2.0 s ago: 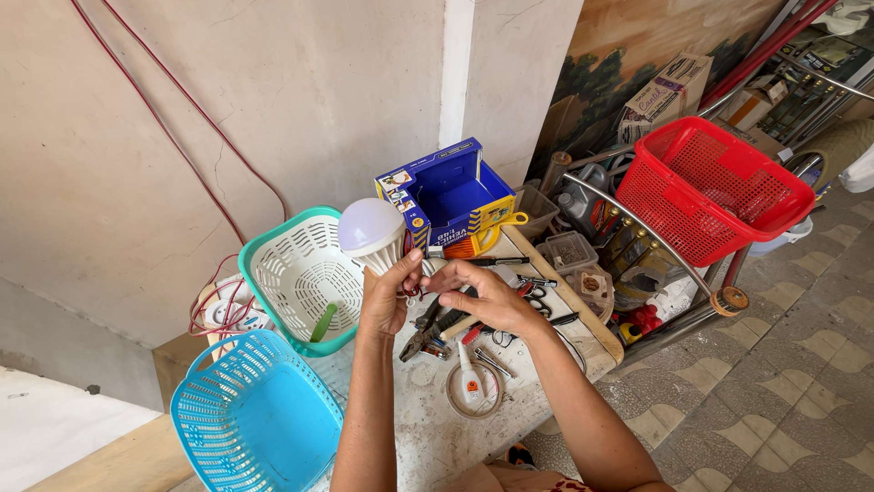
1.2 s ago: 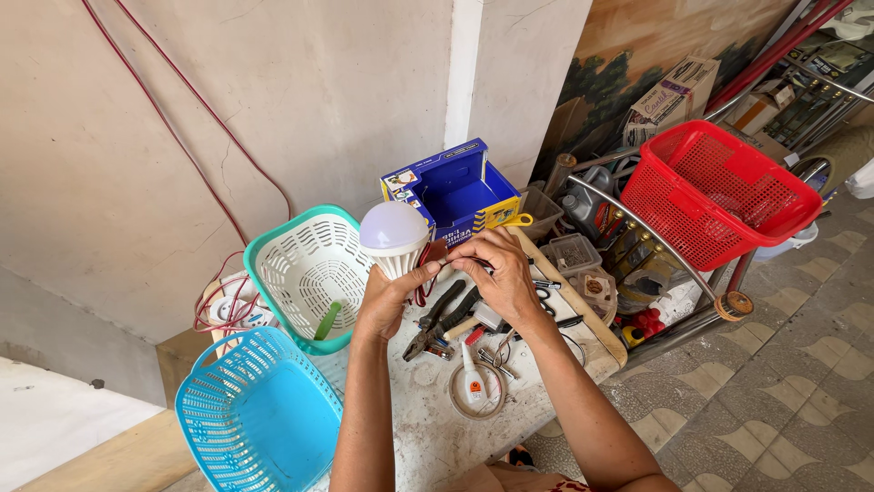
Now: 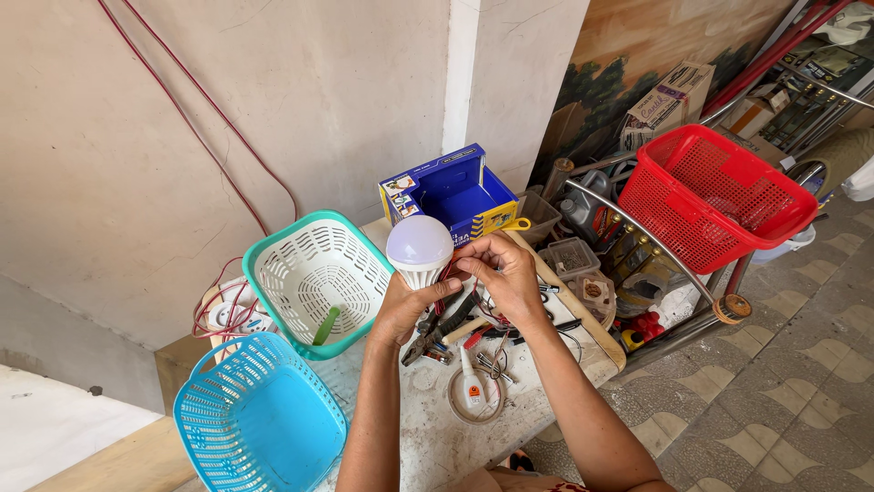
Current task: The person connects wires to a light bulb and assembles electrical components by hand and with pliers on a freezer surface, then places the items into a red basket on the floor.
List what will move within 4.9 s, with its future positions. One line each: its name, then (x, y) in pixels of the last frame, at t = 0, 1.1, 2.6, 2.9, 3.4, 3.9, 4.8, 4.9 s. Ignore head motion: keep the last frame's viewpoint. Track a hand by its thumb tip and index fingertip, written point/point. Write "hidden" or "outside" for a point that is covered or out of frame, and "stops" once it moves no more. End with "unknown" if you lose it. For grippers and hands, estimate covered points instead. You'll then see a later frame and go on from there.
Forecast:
white LED bulb with attached red and black wires: (419, 251) (365, 233) (278, 232) (384, 226) (396, 230) (431, 246) (434, 255) (438, 257)
left hand: (456, 285)/(448, 255) (414, 251)/(408, 253) (338, 236)/(324, 239) (433, 248)/(421, 245) (443, 255)/(434, 252) (469, 276)/(471, 266) (468, 289)/(464, 263) (470, 293)/(469, 266)
right hand: (460, 262)/(462, 255) (443, 305)/(440, 302) (690, 235)/(686, 231) (561, 278)/(557, 250) (471, 305)/(469, 305) (473, 268)/(482, 264) stops

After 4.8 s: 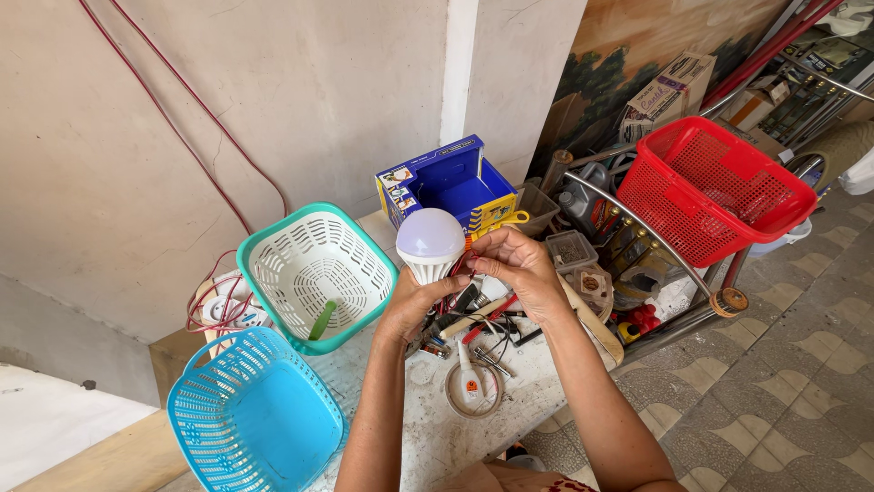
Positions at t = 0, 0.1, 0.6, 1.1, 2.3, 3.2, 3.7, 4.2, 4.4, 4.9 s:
white LED bulb with attached red and black wires: (430, 246) (434, 248) (409, 243) (388, 235) (428, 259) (488, 293) (433, 252) (450, 250) (437, 240) (416, 228)
left hand: (465, 280)/(460, 255) (467, 284)/(466, 257) (454, 268)/(447, 254) (430, 257)/(420, 253) (452, 297)/(438, 285) (471, 341)/(477, 303) (441, 293)/(425, 272) (446, 285)/(426, 271) (439, 276)/(420, 264) (437, 258)/(415, 246)
right hand: (477, 264)/(479, 249) (475, 261)/(479, 249) (461, 280)/(449, 279) (491, 281)/(496, 276) (567, 178)/(560, 187) (476, 234)/(478, 239) (500, 283)/(495, 281) (482, 306)/(473, 298) stops

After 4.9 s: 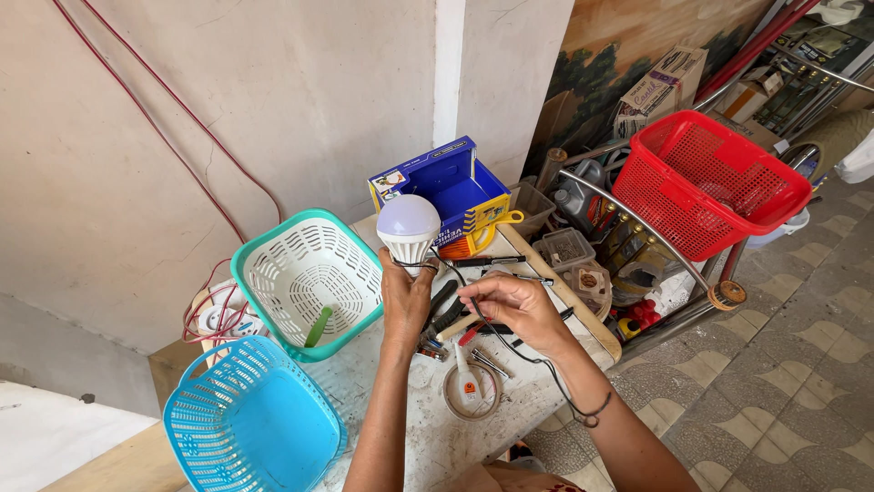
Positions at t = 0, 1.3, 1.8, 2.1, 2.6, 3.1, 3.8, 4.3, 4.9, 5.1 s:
white LED bulb with attached red and black wires: (408, 231) (448, 234) (440, 231) (449, 237) (441, 241) (449, 238) (440, 237) (446, 242) (442, 248) (444, 251)
left hand: (431, 260)/(409, 249) (457, 277)/(436, 247) (452, 276)/(432, 239) (457, 276)/(432, 238) (448, 290)/(433, 249) (459, 291)/(442, 241) (451, 287)/(429, 238) (449, 290)/(432, 240) (468, 275)/(442, 251) (463, 281)/(444, 252)
right hand: (477, 306)/(463, 295) (463, 277)/(471, 266) (472, 269)/(467, 257) (478, 273)/(474, 246) (512, 239)/(511, 225) (565, 218)/(574, 200) (477, 277)/(459, 282) (472, 280)/(462, 277) stops

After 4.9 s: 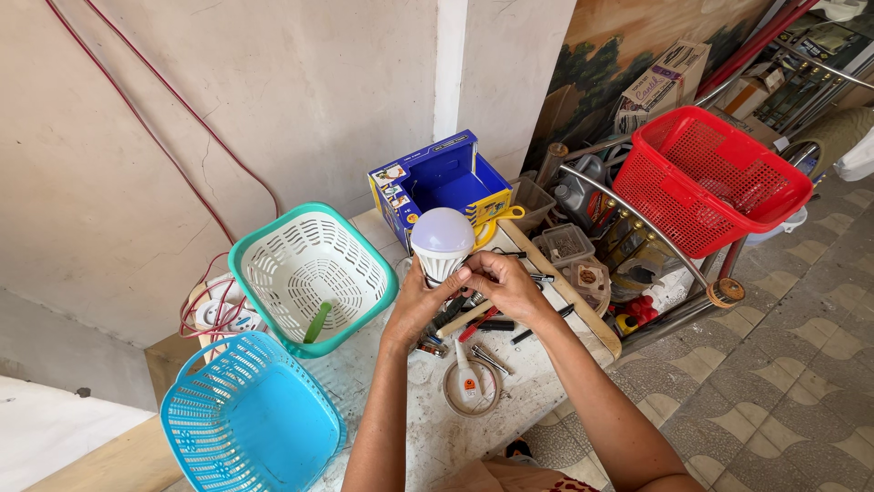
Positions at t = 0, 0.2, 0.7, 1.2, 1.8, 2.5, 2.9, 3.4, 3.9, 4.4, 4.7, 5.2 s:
white LED bulb with attached red and black wires: (442, 245) (444, 247) (424, 248) (422, 244) (438, 242) (423, 242) (426, 244) (412, 239) (409, 247) (426, 259) (416, 254) (421, 260)
left hand: (469, 272)/(443, 247) (464, 279)/(445, 249) (456, 281)/(453, 260) (455, 279)/(449, 262) (471, 277)/(462, 269) (453, 268)/(451, 259) (459, 270)/(457, 261) (449, 268)/(446, 258) (443, 281)/(436, 264) (450, 290)/(447, 283) (428, 274)/(442, 283) (447, 294)/(445, 271)
right hand: (462, 278)/(462, 276) (467, 277)/(464, 278) (479, 274)/(477, 271) (480, 270)/(478, 266) (489, 251)/(496, 250) (500, 265)/(499, 263) (473, 275)/(479, 270) (481, 256)/(483, 254) (480, 272)/(469, 270) (475, 276)/(473, 274) (465, 302)/(468, 289) (454, 287)/(471, 280)

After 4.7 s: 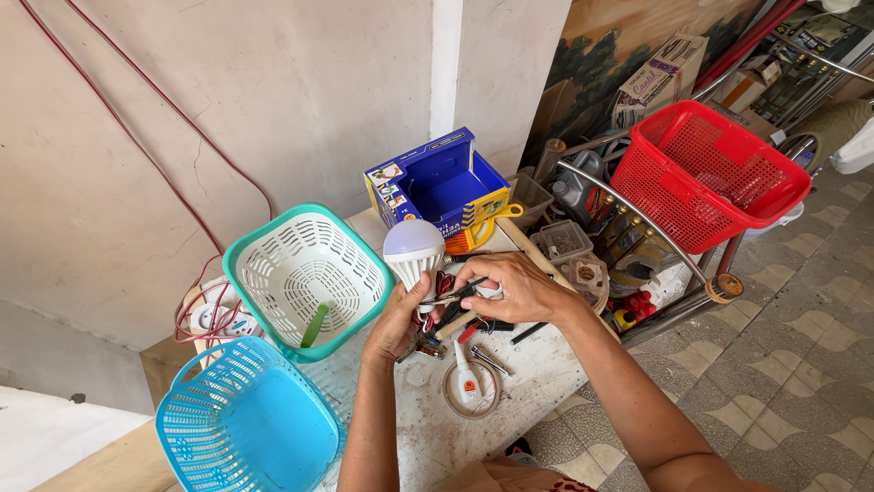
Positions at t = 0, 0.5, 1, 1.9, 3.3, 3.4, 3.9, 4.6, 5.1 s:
white LED bulb with attached red and black wires: (414, 254) (419, 260) (398, 256) (398, 251) (399, 234) (398, 234) (425, 251) (435, 268) (430, 288)
left hand: (426, 273)/(441, 283) (446, 294)/(443, 271) (436, 285)/(434, 271) (430, 273)/(417, 260) (424, 267)/(426, 246) (426, 269)/(428, 250) (437, 281)/(430, 250) (433, 284)/(426, 251) (451, 340)/(425, 241)
right hand: (465, 302)/(468, 288) (453, 287)/(470, 279) (456, 284)/(472, 281) (476, 267)/(491, 267) (450, 292)/(453, 273) (453, 296)/(456, 275) (448, 290)/(454, 282) (451, 297)/(468, 253) (466, 301)/(458, 261)

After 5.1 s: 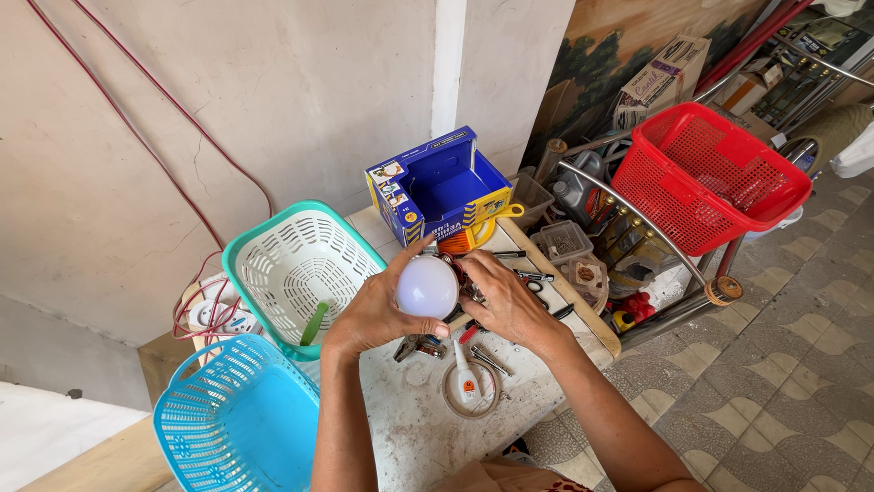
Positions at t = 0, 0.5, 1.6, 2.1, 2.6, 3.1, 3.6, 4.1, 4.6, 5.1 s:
white LED bulb with attached red and black wires: (430, 287) (442, 285) (439, 291) (406, 260) (433, 284) (435, 263) (425, 267) (449, 284) (464, 278) (507, 263)
left hand: (451, 339)/(426, 240) (465, 323)/(445, 252) (443, 317)/(448, 258) (417, 263)/(399, 233) (405, 293)/(432, 254) (458, 281)/(434, 238) (412, 283)/(418, 235) (460, 328)/(446, 249) (489, 323)/(461, 244) (527, 302)/(502, 227)
right hand: (466, 301)/(459, 261) (483, 273)/(461, 245) (481, 256)/(484, 256) (462, 245)/(459, 237) (480, 288)/(476, 280) (472, 233)/(483, 232) (474, 264)/(473, 261) (496, 258)/(502, 226) (502, 250)/(495, 234) (546, 244)/(541, 231)

